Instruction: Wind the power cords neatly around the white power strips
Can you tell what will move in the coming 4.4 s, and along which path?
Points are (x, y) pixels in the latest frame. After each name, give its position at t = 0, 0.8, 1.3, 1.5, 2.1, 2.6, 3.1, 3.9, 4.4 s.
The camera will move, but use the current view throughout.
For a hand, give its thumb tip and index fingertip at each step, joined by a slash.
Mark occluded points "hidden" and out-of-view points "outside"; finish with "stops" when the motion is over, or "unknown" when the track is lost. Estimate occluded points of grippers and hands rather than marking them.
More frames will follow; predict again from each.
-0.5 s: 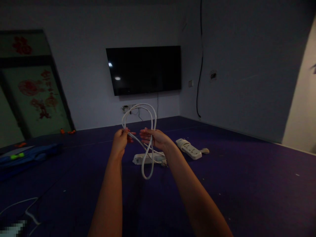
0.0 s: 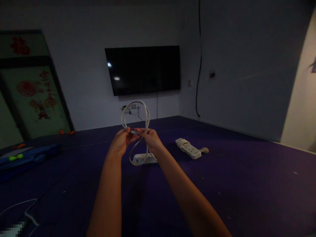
left hand: (131, 128)/(132, 130) (153, 154)/(148, 128) (150, 153)/(151, 147) (144, 151)/(147, 149) (136, 141)/(132, 128) (138, 139)/(117, 121) (134, 131)/(129, 122) (130, 133)/(128, 127) (122, 121)/(132, 128)
right hand: (135, 129)/(135, 131) (146, 122)/(144, 125) (147, 123)/(145, 126) (145, 124)/(144, 128) (140, 130)/(138, 131) (139, 131)/(138, 131) (128, 141)/(130, 142) (142, 132)/(139, 136) (135, 141)/(136, 135)

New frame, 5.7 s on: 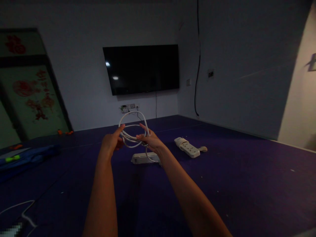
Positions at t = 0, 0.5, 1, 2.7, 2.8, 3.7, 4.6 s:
left hand: (124, 126)/(123, 139) (122, 132)/(119, 140) (125, 125)/(127, 128) (87, 120)/(97, 125) (79, 121)/(90, 125) (44, 117)/(62, 126) (75, 126)/(84, 125)
right hand: (135, 138)/(139, 125) (141, 131)/(138, 135) (139, 140)/(142, 135) (138, 168)/(139, 162) (138, 163)/(140, 161) (149, 142)/(148, 144) unknown

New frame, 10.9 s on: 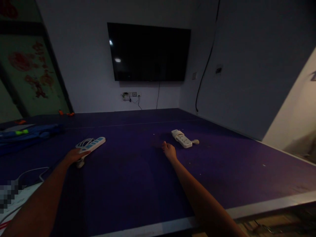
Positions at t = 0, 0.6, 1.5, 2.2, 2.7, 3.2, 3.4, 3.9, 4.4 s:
white power strip with cream cord: (182, 138) (182, 138) (181, 137) (181, 137) (176, 117) (149, 125) (146, 125) (144, 125) (143, 123)
right hand: (164, 141)/(161, 146) (163, 142)/(161, 147) (176, 132)/(180, 128) (178, 138)/(182, 133) (176, 113)/(174, 117) (147, 121)/(147, 122) (145, 122)/(145, 120) (144, 124)/(144, 117) (146, 127)/(142, 118)

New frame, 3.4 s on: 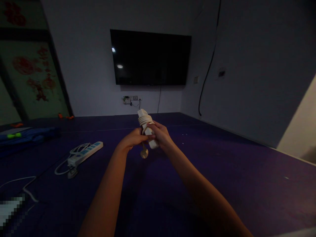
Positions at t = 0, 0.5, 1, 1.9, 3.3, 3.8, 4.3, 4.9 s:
white power strip with cream cord: (148, 128) (145, 129) (144, 126) (143, 129) (136, 145) (130, 147) (127, 134) (139, 136)
left hand: (155, 137)/(152, 134) (152, 131)/(152, 131) (149, 123)/(149, 125) (141, 121)/(149, 127) (139, 150)/(141, 146) (137, 148)/(132, 147) (132, 133)/(131, 133) (143, 135)/(142, 135)
right hand: (147, 125)/(147, 123) (146, 127)/(146, 120) (147, 131)/(143, 121) (164, 129)/(157, 119) (186, 119)/(184, 122) (198, 116)/(196, 116) (201, 124)/(200, 123) (191, 119)/(189, 113)

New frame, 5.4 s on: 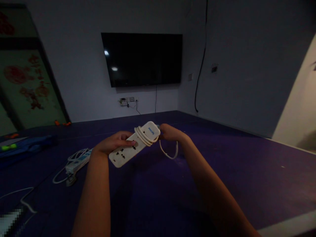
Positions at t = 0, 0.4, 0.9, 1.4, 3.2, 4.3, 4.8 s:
white power strip with cream cord: (135, 144) (125, 142) (129, 149) (118, 134) (120, 138) (126, 158) (126, 164)
left hand: (137, 146)/(139, 144) (133, 140)/(129, 143) (129, 150)/(132, 148) (122, 131)/(122, 134) (124, 133)/(124, 135) (130, 160)/(129, 159) (124, 167)/(127, 164)
right hand: (154, 139)/(153, 141) (161, 124)/(163, 125) (168, 128)/(169, 130) (183, 126)/(181, 127) (172, 116)/(171, 116) (182, 108)/(183, 114) (177, 109)/(179, 108)

